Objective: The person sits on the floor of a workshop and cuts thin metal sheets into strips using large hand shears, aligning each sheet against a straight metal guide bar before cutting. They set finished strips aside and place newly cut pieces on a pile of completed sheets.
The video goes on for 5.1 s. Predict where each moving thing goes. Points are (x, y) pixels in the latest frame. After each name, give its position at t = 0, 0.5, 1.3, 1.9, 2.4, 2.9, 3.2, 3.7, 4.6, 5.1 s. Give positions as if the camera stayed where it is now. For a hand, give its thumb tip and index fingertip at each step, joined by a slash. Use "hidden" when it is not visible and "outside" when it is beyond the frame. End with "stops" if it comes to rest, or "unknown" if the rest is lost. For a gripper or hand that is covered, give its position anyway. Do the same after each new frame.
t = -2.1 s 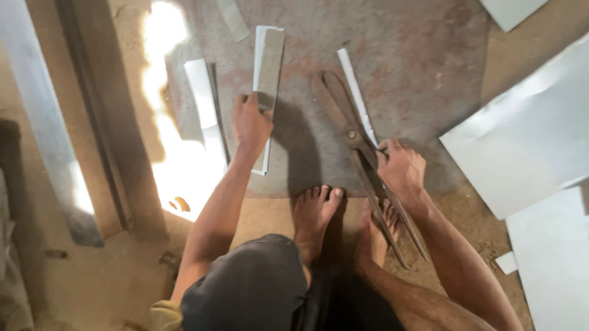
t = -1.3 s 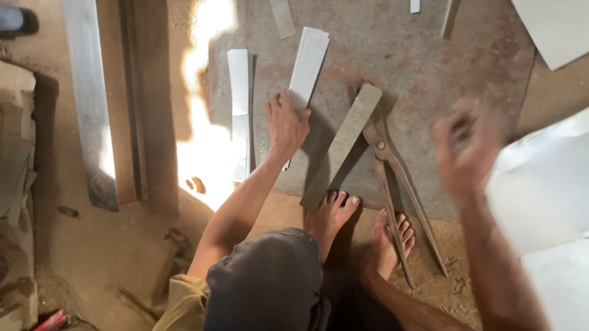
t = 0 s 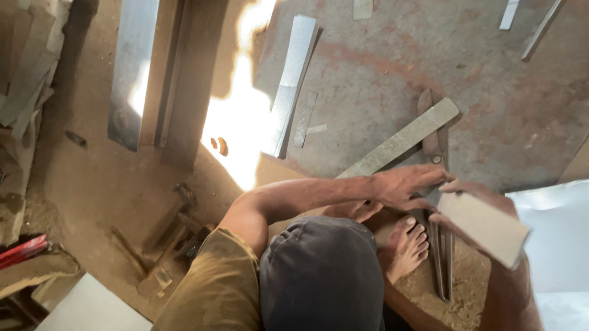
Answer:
long grey metal guide bar: (396, 144) (396, 144) (396, 144) (396, 144) (396, 144) (396, 144) (396, 144) (396, 144) (390, 143) (346, 110)
bunch of shiny cut metal strips: (465, 213) (473, 210) (493, 231) (498, 231) (474, 220) (269, 97) (261, 99) (260, 95) (256, 76) (256, 76)
left hand: (435, 210)/(457, 180) (411, 243)/(434, 214) (404, 249)/(424, 219) (403, 248)/(420, 218) (414, 246)/(428, 208) (287, 120)/(273, 95) (287, 123)/(270, 103) (284, 125)/(267, 99) (381, 159)/(369, 120) (349, 133)/(337, 101)
right hand: (434, 218)/(445, 192) (442, 205)/(435, 191) (435, 210)/(427, 201) (435, 210)/(429, 202) (448, 200)/(439, 195) (442, 208)/(440, 202) (439, 217)/(436, 211) (409, 219)/(410, 214) stops

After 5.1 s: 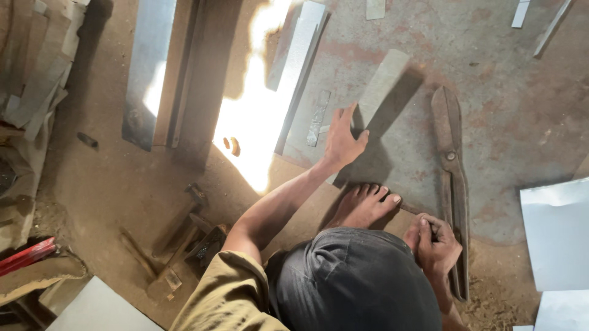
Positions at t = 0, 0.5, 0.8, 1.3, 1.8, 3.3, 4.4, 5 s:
long grey metal guide bar: (364, 110) (309, 103) (278, 103) (284, 101) hidden (298, 112) stops
short grey metal guide bar: (375, 9) (375, 9) (375, 9) (375, 9) hidden (400, 165) (407, 172) (406, 172)
large silver metal sheet: (559, 234) (559, 234) (559, 234) (559, 234) (559, 234) (539, 180) (526, 173) (577, 180)
left hand: (366, 134)/(354, 102) (320, 120)/(303, 94) (284, 118)/(270, 99) (299, 103)/(283, 72) outside (391, 179)/(390, 150) (398, 187)/(394, 148) (401, 179)/(398, 134)
right hand: (424, 219)/(426, 216) (425, 219)/(426, 216) (425, 219)/(426, 215) (422, 221)/(425, 217) (442, 267)/(476, 260) (427, 234)/(420, 235) (408, 224)/(408, 217) (400, 225)/(403, 213)

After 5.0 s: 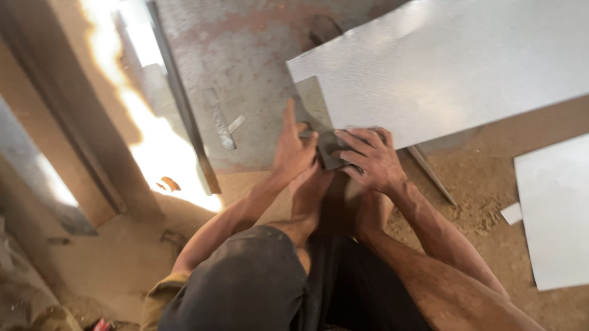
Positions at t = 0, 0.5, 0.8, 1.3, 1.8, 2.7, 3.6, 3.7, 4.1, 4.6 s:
large silver metal sheet: (451, 63) (393, 112) stops
left hand: (318, 130)/(289, 90) (340, 163)/(348, 140) (322, 162)/(325, 150) (326, 177)/(312, 162) (326, 173)/(312, 162) (330, 173)/(325, 165) (331, 172)/(318, 161) (331, 168)/(318, 159) (305, 114)/(304, 102) (319, 135)/(296, 100)
right hand: (346, 169)/(342, 157) (339, 170)/(335, 156) (334, 174)/(332, 161) (338, 174)/(336, 161) (335, 174)/(335, 161) (338, 169)/(336, 158) (338, 169)/(339, 158) (337, 170)/(338, 159) (343, 166)/(336, 154) (344, 164)/(342, 151)

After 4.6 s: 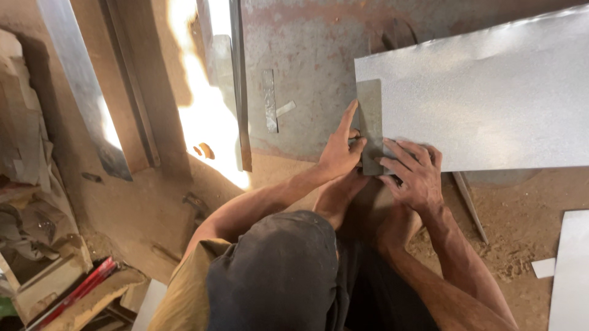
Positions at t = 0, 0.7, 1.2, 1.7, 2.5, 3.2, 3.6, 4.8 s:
short grey metal guide bar: (371, 127) (372, 128) (365, 124) (403, 78) (361, 110) (365, 109) (358, 111) (387, 143)
left hand: (363, 141)/(351, 100) (367, 140)/(354, 99) (357, 141)/(348, 97) (394, 97)/(385, 43) (355, 124)/(338, 82) (358, 119)/(343, 79) (357, 122)/(341, 85) (342, 144)/(329, 126)
right hand: (381, 176)/(383, 163) (378, 181)/(386, 169) (396, 188)/(403, 177) (428, 235)/(442, 231) (435, 206)/(444, 197) (420, 186)/(425, 178) (422, 184)/(428, 176) (422, 156)/(423, 145)

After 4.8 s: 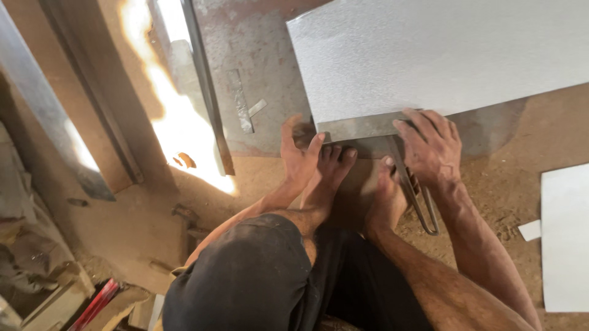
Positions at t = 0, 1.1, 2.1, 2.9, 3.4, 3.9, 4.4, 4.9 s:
short grey metal guide bar: (364, 127) (488, 114) (565, 116) outside outside (398, 100) (351, 107) (360, 118)
left hand: (319, 135)/(304, 117) (319, 142)/(319, 139) (319, 141)/(315, 141) (319, 143)/(314, 143) (320, 140)/(317, 139) (323, 134)/(323, 136) (319, 136)/(306, 118) (323, 140)/(313, 127)
right hand: (401, 135)/(401, 124) (435, 123)/(435, 131) (508, 130)/(499, 123) (568, 94)/(561, 99) (567, 100)/(562, 104) (388, 145)/(387, 148) (373, 126)/(373, 95) (379, 134)/(377, 110)

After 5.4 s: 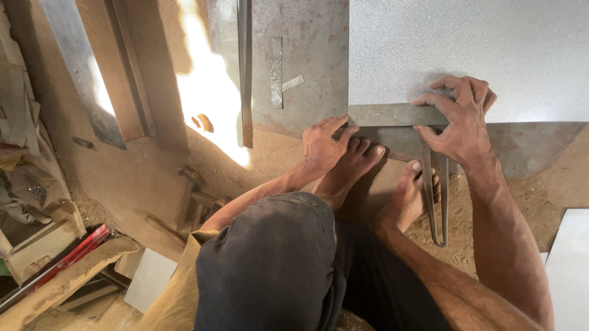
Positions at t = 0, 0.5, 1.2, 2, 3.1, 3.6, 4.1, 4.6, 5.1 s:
short grey metal guide bar: (399, 115) (399, 115) (401, 108) (400, 103) (411, 95) (418, 96) (409, 89) (425, 91) (409, 101)
left hand: (356, 129)/(346, 117) (356, 130)/(347, 118) (374, 102)/(369, 77) (381, 91)/(378, 64) (375, 89)/(371, 55) (382, 90)/(381, 55) (380, 85)/(384, 48) (384, 88)/(376, 53) (373, 97)/(364, 61)
right hand: (416, 132)/(419, 111) (418, 131)/(418, 111) (421, 123)/(419, 98) (420, 119)/(422, 94) outside/(513, 316) outside/(517, 298) (385, 115)/(369, 78) (427, 98)/(430, 61) (422, 113)/(431, 81)

